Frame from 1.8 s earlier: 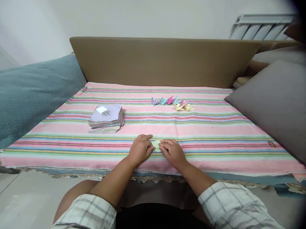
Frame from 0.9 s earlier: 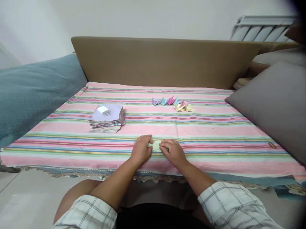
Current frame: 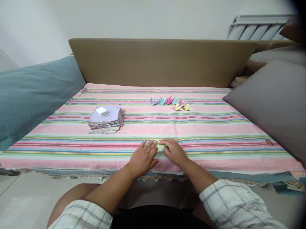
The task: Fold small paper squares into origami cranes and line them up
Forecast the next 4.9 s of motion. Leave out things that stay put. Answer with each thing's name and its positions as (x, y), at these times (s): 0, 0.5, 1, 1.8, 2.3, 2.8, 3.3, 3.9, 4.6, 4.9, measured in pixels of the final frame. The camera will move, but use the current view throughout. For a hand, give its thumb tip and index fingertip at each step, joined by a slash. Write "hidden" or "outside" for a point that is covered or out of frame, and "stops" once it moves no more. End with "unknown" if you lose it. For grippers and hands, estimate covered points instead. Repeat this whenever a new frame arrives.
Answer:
right hand: (166, 147)/(158, 143) (162, 156)/(159, 149) (166, 156)/(164, 146) (157, 167)/(157, 147) (158, 165)/(158, 146) (159, 163)/(159, 150) (158, 163)/(157, 148) (157, 163)/(157, 148) (163, 154)/(159, 149) (162, 152)/(160, 149)

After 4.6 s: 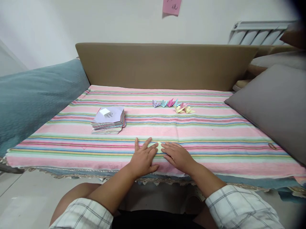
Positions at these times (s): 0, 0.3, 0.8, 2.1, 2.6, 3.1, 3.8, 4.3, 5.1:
left hand: (160, 165)/(159, 152) (159, 158)/(159, 150) (158, 148)/(160, 146) (162, 166)/(164, 151) (163, 167)/(164, 149) (160, 167)/(160, 148) (159, 150)/(158, 150) (158, 147)/(157, 149) (158, 147)/(156, 149)
right hand: (164, 156)/(161, 151) (163, 154)/(161, 151) (163, 148)/(162, 147) (162, 147)/(164, 146) (166, 145)/(162, 138) (162, 156)/(158, 147) (165, 148)/(163, 150) (164, 147)/(165, 149) (164, 147)/(165, 145)

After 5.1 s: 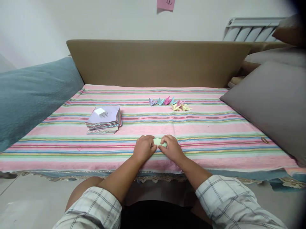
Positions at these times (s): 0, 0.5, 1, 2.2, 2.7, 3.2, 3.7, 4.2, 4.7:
left hand: (155, 146)/(153, 148) (152, 145)/(155, 145) (152, 146)/(158, 145) (160, 158)/(158, 146) (153, 149)/(159, 145) (155, 153)/(158, 147) (157, 150)/(155, 150) (155, 147)/(153, 150) (154, 146)/(152, 150)

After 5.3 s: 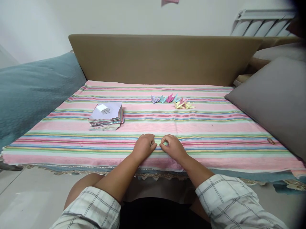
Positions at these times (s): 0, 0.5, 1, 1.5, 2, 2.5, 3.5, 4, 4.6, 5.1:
left hand: (155, 144)/(154, 145) (153, 143)/(158, 141) (154, 143)/(158, 141) (153, 144)/(158, 143) (148, 144)/(152, 140) (155, 158)/(160, 141) (157, 158)/(160, 143) (153, 143)/(155, 140) (162, 142)/(159, 137) (162, 141)/(158, 142)
right hand: (163, 144)/(162, 145) (168, 144)/(162, 142) (161, 155)/(159, 145) (157, 160)/(156, 142) (153, 163)/(155, 143) (155, 160)/(155, 142) (166, 147)/(164, 139) (164, 144)/(163, 146) (162, 139)/(166, 137) (161, 141)/(162, 138)

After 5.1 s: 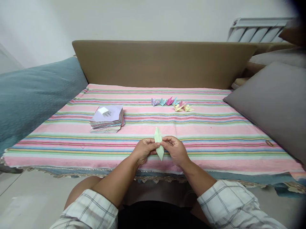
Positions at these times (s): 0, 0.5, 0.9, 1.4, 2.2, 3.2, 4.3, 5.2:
left hand: (162, 143)/(158, 144) (161, 142)/(158, 145) (161, 141)/(156, 146) (165, 149)/(162, 151) (163, 144)/(158, 148) (165, 146)/(165, 147) (163, 142)/(163, 146) (161, 141)/(161, 145)

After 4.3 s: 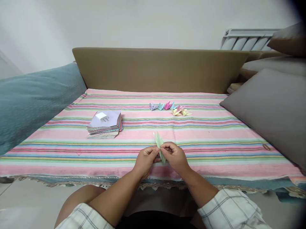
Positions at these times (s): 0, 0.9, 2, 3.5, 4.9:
light green origami paper: (160, 148) (159, 149) (158, 149) (158, 155) (160, 156)
left hand: (161, 148)/(161, 152) (159, 147)/(159, 151) (160, 148)/(155, 144) (163, 153)/(159, 155) (159, 159)/(154, 163)
right hand: (161, 149)/(161, 148) (161, 150)/(159, 147) (162, 148)/(163, 144) (162, 147)/(161, 147) (165, 156)/(164, 148)

